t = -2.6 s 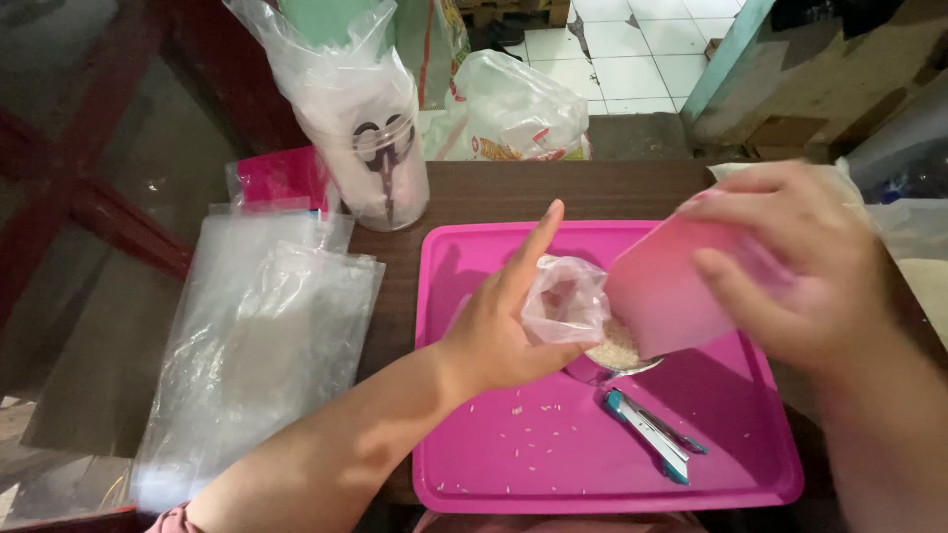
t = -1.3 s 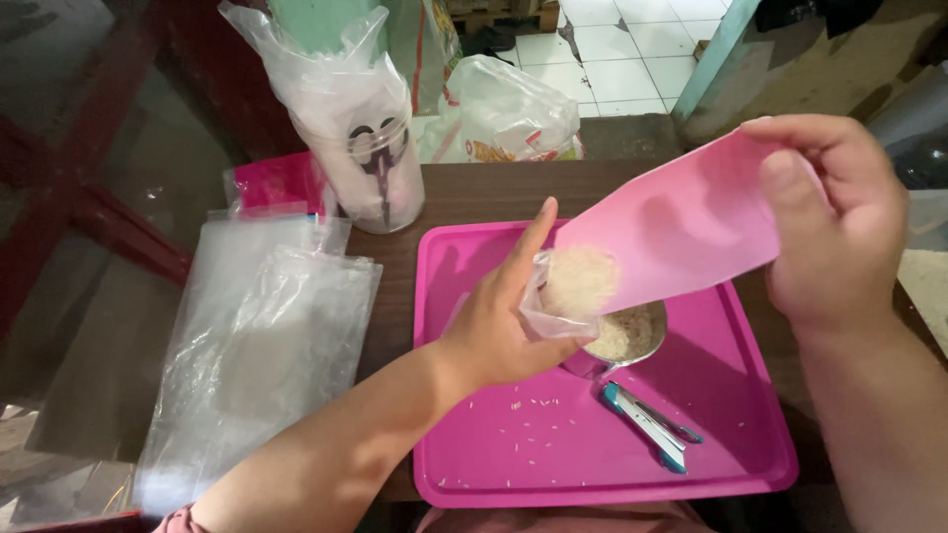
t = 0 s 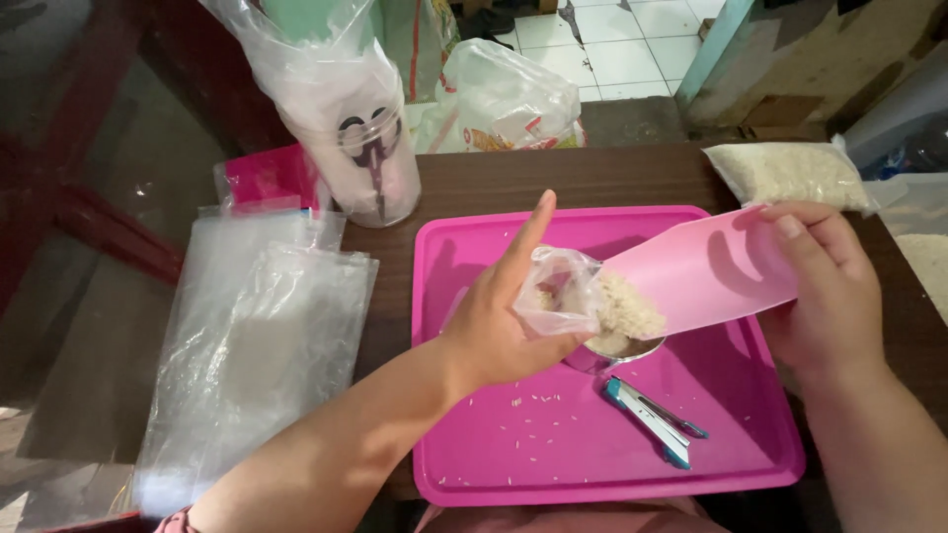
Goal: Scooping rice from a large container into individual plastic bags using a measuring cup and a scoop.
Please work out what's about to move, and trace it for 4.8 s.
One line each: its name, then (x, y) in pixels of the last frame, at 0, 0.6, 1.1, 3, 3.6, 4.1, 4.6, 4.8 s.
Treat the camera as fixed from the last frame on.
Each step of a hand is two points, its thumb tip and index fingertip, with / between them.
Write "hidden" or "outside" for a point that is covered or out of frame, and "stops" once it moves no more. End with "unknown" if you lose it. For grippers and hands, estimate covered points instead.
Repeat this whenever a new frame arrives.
pink plastic scoop: (699, 274) (695, 235) (673, 277) (793, 282) (673, 306) (692, 373) stops
metal measuring cup: (619, 343) (619, 343) (619, 343) (619, 343) (619, 343) (618, 312) (659, 283) (655, 288)
left hand: (588, 336)/(542, 198) (587, 335)/(535, 196) (587, 335)/(539, 197) (589, 338)/(545, 200) (586, 340)/(549, 203) (577, 322)/(557, 276) (544, 308)/(541, 282) (554, 290)/(547, 300)
right hand: (778, 225)/(771, 221) (813, 194)/(789, 148) (697, 245)/(694, 221) (876, 305)/(865, 284) (698, 411)/(672, 341) (597, 375)/(608, 266) (647, 332)/(672, 233) (641, 337)/(666, 245)

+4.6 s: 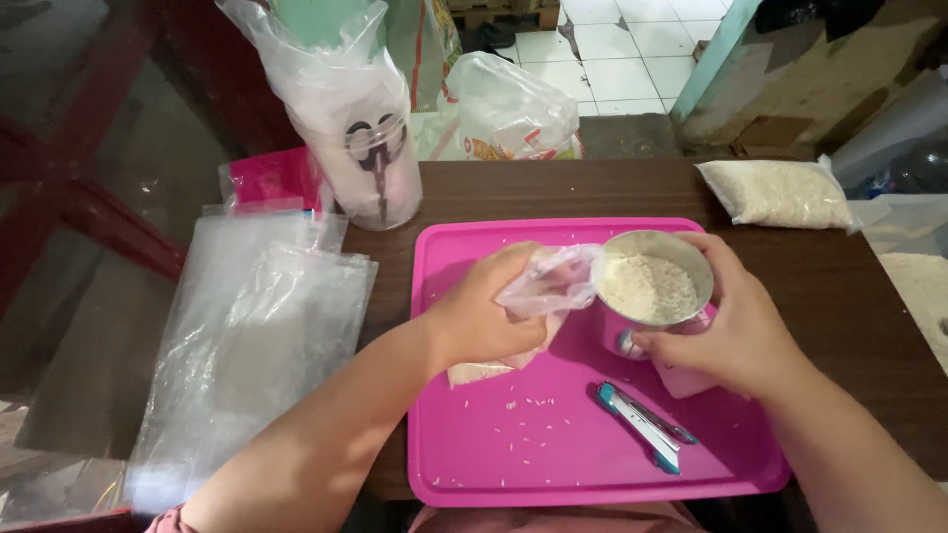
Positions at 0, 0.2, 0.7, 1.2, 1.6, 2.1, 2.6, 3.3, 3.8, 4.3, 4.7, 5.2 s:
clear plastic bag with rice: (539, 301) (542, 301) (565, 314) (578, 320) (563, 335) (545, 327) (542, 341) (539, 329) (547, 327) (546, 330) (555, 330) (565, 336)
metal measuring cup: (652, 292) (648, 296) (674, 303) (685, 303) (672, 304) (647, 313) (629, 326) (629, 326) (620, 318) (649, 291) (740, 257) (727, 266)
left hand: (540, 315)/(538, 290) (550, 298)/(544, 308) (561, 347)/(573, 293) (593, 356)/(575, 308) (577, 302)/(572, 302) (551, 264)/(549, 236) (563, 287)/(578, 269) (575, 383)/(571, 279) (576, 341)/(569, 294) (578, 329)/(575, 287) (576, 341)/(584, 270) (593, 362)/(590, 272)
right hand: (640, 340)/(665, 245) (634, 345)/(659, 256) (658, 354)/(698, 257) (659, 349)/(707, 260) (641, 354)/(694, 260) (623, 370)/(660, 272) (626, 382)/(667, 250) (598, 373)/(588, 339) (599, 381)/(608, 277) (632, 348)/(671, 250) (726, 311)/(787, 208) (703, 352)/(768, 204)

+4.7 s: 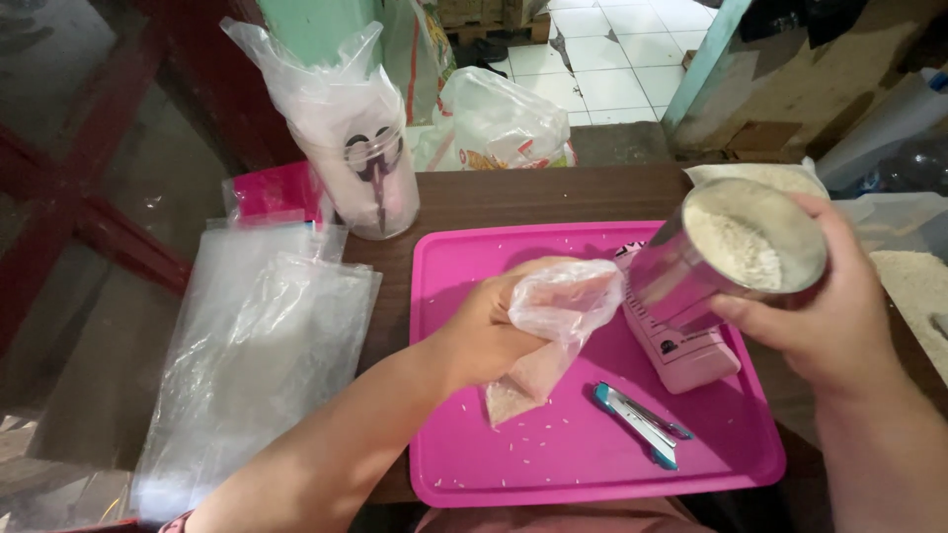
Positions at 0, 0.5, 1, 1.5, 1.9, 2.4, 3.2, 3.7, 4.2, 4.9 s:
clear plastic bag with rice: (551, 330) (560, 334) (541, 355) (538, 352) (540, 352) (536, 353) (530, 359) (534, 369) (531, 385) (541, 328)
metal measuring cup: (726, 255) (712, 262) (634, 286) (622, 291) (616, 302) (607, 293) (597, 284) (588, 285) (600, 221) (620, 311)
left hand: (572, 340)/(578, 271) (587, 358)/(583, 272) (587, 352)/(585, 262) (587, 359)/(585, 262) (584, 365)/(577, 261) (585, 359)/(580, 265) (569, 353)/(568, 258) (571, 349)/(560, 253) (555, 333)/(519, 284) (543, 296)/(525, 247)
right hand: (714, 307)/(769, 207) (692, 346)/(748, 203) (625, 353)/(663, 217) (600, 363)/(642, 217) (622, 339)/(621, 232) (626, 339)/(612, 225) (625, 307)/(570, 218) (612, 296)/(542, 227) (586, 275)/(514, 243) (614, 370)/(621, 271)

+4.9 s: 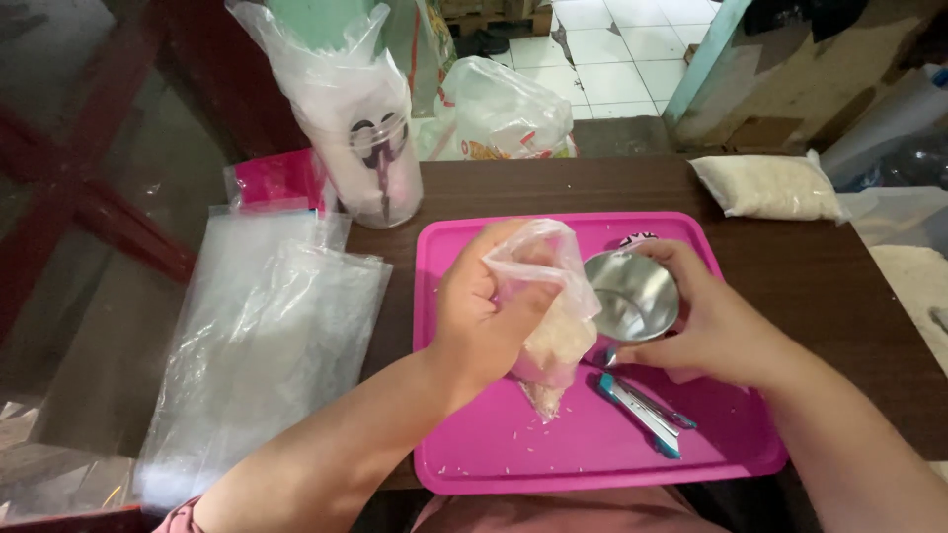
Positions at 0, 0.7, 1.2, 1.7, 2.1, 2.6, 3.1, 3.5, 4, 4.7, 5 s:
pink plastic scoop: (640, 241) (640, 241) (665, 301) (657, 296) (650, 292) (721, 267) (729, 282) stops
clear plastic bag with rice: (551, 314) (552, 319) (560, 319) (558, 322) (559, 326) (577, 334) (572, 347) (565, 353) (579, 350) (588, 347) (591, 355)
metal measuring cup: (628, 299) (630, 303) (630, 303) (630, 303) (653, 328) (708, 315) (704, 388) stops
flat empty clear plastic bags: (299, 349) (299, 349) (299, 349) (299, 349) (299, 349) (299, 349) (299, 349) (299, 349) (280, 332) (309, 312) (316, 298)
left hand: (553, 282)/(535, 234) (554, 291)/(548, 237) (561, 288)/(558, 249) (551, 288)/(560, 253) (554, 286)/(568, 258) (565, 278)/(565, 277) (544, 288)/(545, 289) (518, 307)/(521, 315) (523, 308)/(519, 320) (531, 317)/(517, 329) (549, 303)/(565, 304)
right hand: (622, 358)/(629, 259) (668, 354)/(651, 280) (695, 383)/(661, 315) unknown

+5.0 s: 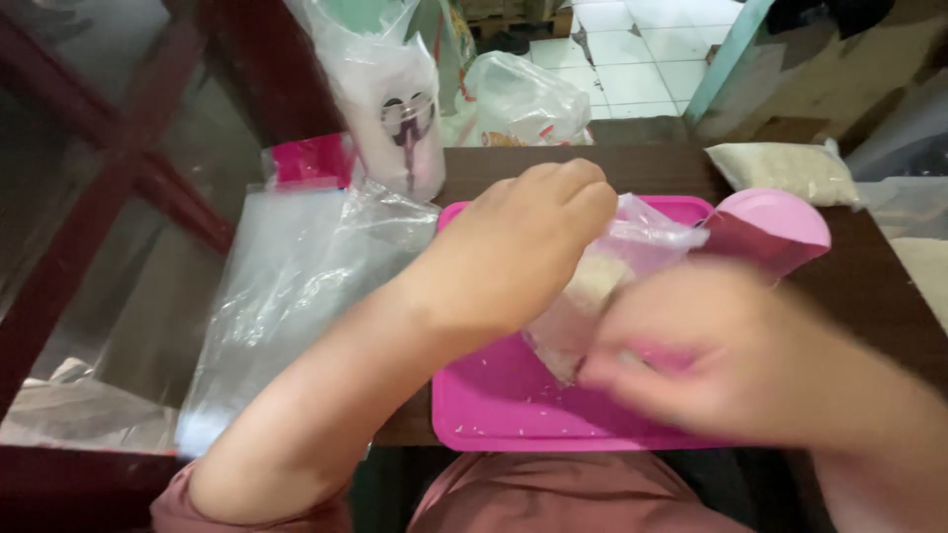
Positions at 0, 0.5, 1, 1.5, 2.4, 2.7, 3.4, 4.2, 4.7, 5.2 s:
clear plastic bag with rice: (597, 284) (590, 287) (595, 277) (614, 274) (612, 235) (641, 194) (613, 194) (618, 198) (628, 194) (628, 192)
left hand: (560, 238)/(574, 238) (538, 213)/(554, 236) (580, 191)/(611, 207) (623, 212)/(639, 200) (600, 179)/(606, 184) (618, 181)/(625, 173) (561, 147)/(603, 135) (561, 133)/(622, 122) (615, 182)/(617, 112) (584, 144)/(614, 161)
right hand: (581, 374)/(613, 365) (691, 212)/(672, 211) (691, 166)/(679, 173) (713, 175)/(688, 189) (721, 179)/(702, 169) (709, 153)/(698, 132) (723, 125)/(712, 116) (700, 203)/(710, 181) (729, 158)/(736, 149) (778, 119)/(758, 143)

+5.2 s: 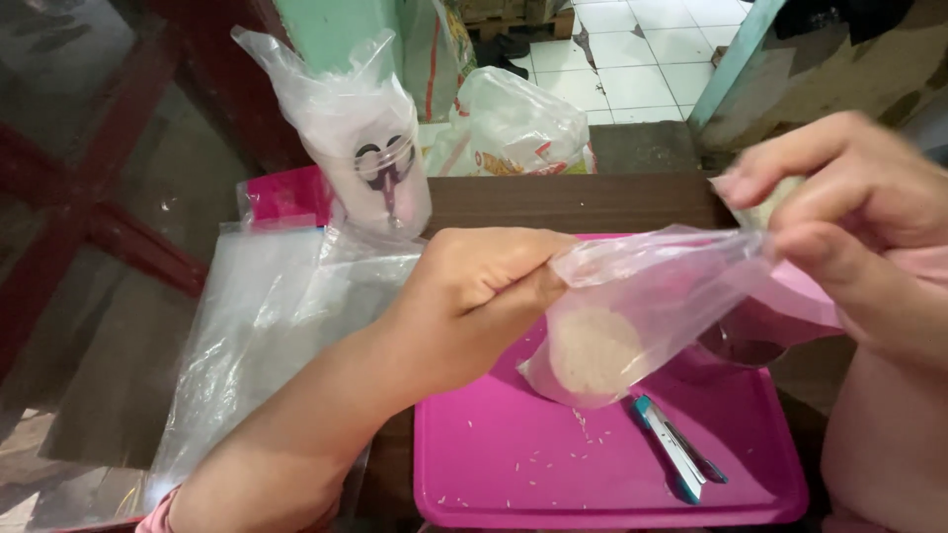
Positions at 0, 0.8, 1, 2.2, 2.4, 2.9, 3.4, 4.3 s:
clear plastic bag with rice: (622, 311) (622, 315) (622, 313) (624, 326) (623, 330) (616, 354) (617, 334) (627, 331)
left hand: (567, 272)/(606, 270) (549, 301)/(570, 232) (544, 342)/(528, 261) (580, 356)/(565, 350) (570, 348)/(549, 344) (565, 341)/(553, 336) (563, 327)/(549, 316) (572, 330)/(576, 333)
right hand: (805, 239)/(779, 252) (678, 325)/(637, 220) (675, 330)/(646, 296) (640, 340)/(645, 343) (656, 331)/(661, 340) (665, 331)/(666, 326) (707, 305)/(711, 291) (693, 333)/(691, 295)

